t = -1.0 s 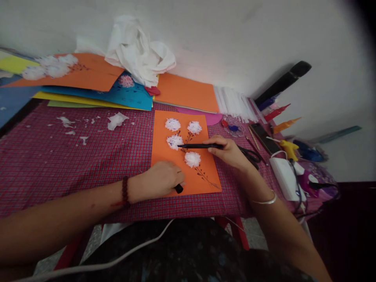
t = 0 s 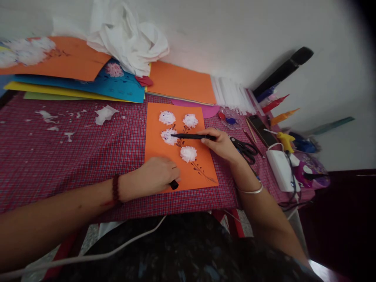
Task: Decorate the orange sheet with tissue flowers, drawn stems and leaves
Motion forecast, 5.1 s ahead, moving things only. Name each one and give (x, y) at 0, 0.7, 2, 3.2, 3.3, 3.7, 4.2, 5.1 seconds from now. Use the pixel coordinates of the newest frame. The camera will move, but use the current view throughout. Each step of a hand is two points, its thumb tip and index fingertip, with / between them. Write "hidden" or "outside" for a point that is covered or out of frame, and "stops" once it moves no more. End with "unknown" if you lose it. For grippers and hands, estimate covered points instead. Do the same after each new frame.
black marker pen with blue end: (195, 136) (249, 123) (211, 161) (218, 162) (215, 163) (213, 161) (252, 130) (224, 167)
small black marker cap: (174, 184) (169, 184) (147, 130) (153, 135) stops
left hand: (178, 180)/(170, 181) (177, 176)/(168, 180) (156, 131)/(146, 137) (156, 136)/(150, 139) stops
right hand: (201, 140)/(197, 135) (253, 126)/(250, 123) (217, 169)/(209, 161) (223, 167)/(218, 159) (220, 168)/(215, 161) (219, 163)/(212, 159) (256, 133)/(251, 130) (233, 175)/(227, 166)

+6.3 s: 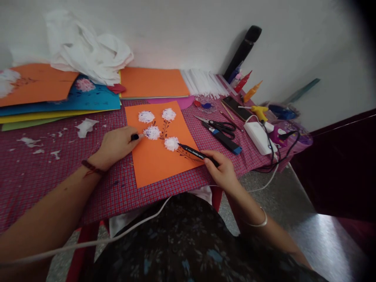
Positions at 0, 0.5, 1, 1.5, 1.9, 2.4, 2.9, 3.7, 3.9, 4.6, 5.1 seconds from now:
black marker pen with blue end: (199, 154) (199, 154) (199, 149) (194, 151) (194, 147) (188, 149) (218, 129) (222, 107) (203, 133) (195, 146) (191, 146)
right hand: (205, 159)/(200, 153) (204, 158)/(199, 153) (205, 153)/(200, 149) (204, 153)/(197, 149) (202, 150)/(197, 146) (199, 153)/(191, 148) (223, 136)/(219, 129) (224, 111)/(223, 108) (211, 137)/(208, 131) (201, 152)/(196, 146) (199, 151)/(195, 145)

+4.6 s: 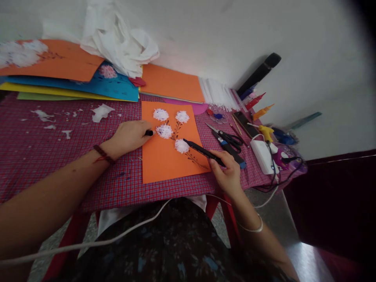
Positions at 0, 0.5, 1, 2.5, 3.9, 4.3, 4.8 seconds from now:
black marker pen with blue end: (205, 152) (201, 151) (205, 154) (236, 132) (208, 155) (204, 158) (205, 154)
right hand: (210, 159)/(206, 152) (208, 158)/(204, 151) (211, 160)/(207, 154) (240, 138)/(237, 132) (215, 161)/(211, 155) (212, 163)/(209, 156) (211, 160)/(207, 153)

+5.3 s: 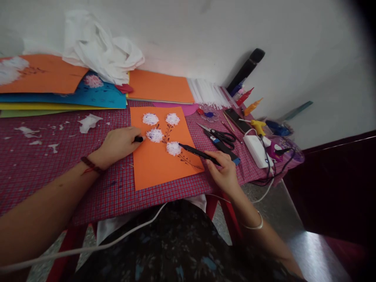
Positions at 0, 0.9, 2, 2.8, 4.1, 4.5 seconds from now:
black marker pen with blue end: (200, 154) (207, 153) (198, 152) (197, 151) (176, 126) (173, 131)
small black marker cap: (138, 139) (138, 138) (138, 140) (137, 139) (137, 126) (141, 132)
left hand: (140, 138)/(137, 142) (140, 139)/(136, 141) (140, 139)/(136, 142) (140, 139)/(136, 141) (140, 131)/(143, 122) (146, 135)/(144, 133)
right hand: (206, 160)/(202, 153) (219, 160)/(214, 155) (204, 158)/(200, 154) (204, 156)/(201, 152) (183, 130)/(179, 126) (181, 135)/(176, 130)

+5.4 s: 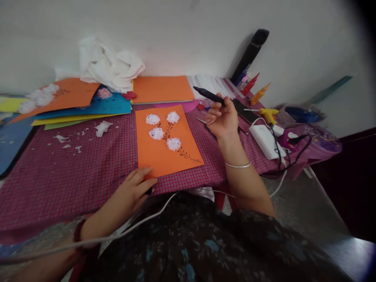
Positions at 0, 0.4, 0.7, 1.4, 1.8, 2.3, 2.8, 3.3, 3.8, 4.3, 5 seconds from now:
black marker pen with blue end: (211, 96) (187, 141) (180, 147) (178, 130) (173, 141) (174, 143) (173, 144) (173, 144) (201, 125) (228, 103) (181, 143)
small black marker cap: (149, 190) (161, 183) hidden hidden hidden hidden hidden hidden (143, 150) (139, 146) (141, 145)
left hand: (146, 187)/(157, 181) (157, 181)/(166, 176) (160, 186)/(163, 183) (152, 183)/(155, 181) (153, 179)/(156, 180) (154, 175)/(160, 173) (152, 175)/(160, 173) (152, 176)/(160, 173) (142, 151)/(141, 154) (141, 148)/(145, 143) (142, 145)/(147, 142)
right hand: (227, 91)/(208, 96) (195, 136)/(185, 139) (173, 145)/(172, 145) (184, 120)/(177, 124) (169, 136)/(167, 139) (165, 142)/(165, 142) (163, 144)/(163, 143) (164, 143)/(165, 144) (194, 118)/(192, 124) (224, 100)/(225, 103) (174, 141)/(175, 141)

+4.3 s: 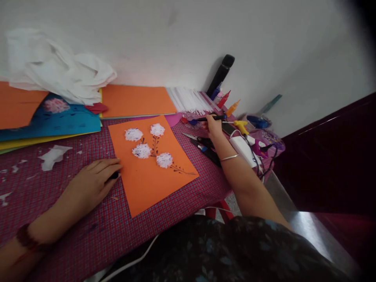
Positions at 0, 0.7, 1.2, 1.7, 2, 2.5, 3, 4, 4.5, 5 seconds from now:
black marker pen with blue end: (210, 118) (172, 170) (163, 169) (162, 171) (163, 170) (165, 170) (167, 171) (162, 176) (152, 184) (191, 209)
small black marker cap: (115, 175) (118, 174) (120, 174) (119, 174) (120, 174) (119, 174) (120, 175) (128, 183) (107, 204) (153, 231)
left hand: (118, 177)/(123, 169) (120, 175)/(127, 167) (121, 175)/(127, 167) (120, 175)/(126, 168) (120, 175)/(126, 168) (120, 175)/(126, 168) (120, 176)/(127, 169) (126, 184)/(127, 186) (110, 168)/(136, 180) (170, 207)/(178, 196)
right hand: (206, 115)/(207, 118) (165, 168)/(164, 167) (153, 169)/(153, 169) (152, 172)/(153, 171) (153, 171)/(154, 170) (155, 170)/(156, 170) (156, 170)/(156, 169) (149, 175)/(152, 175) (144, 186)/(144, 182) (187, 206)/(179, 205)

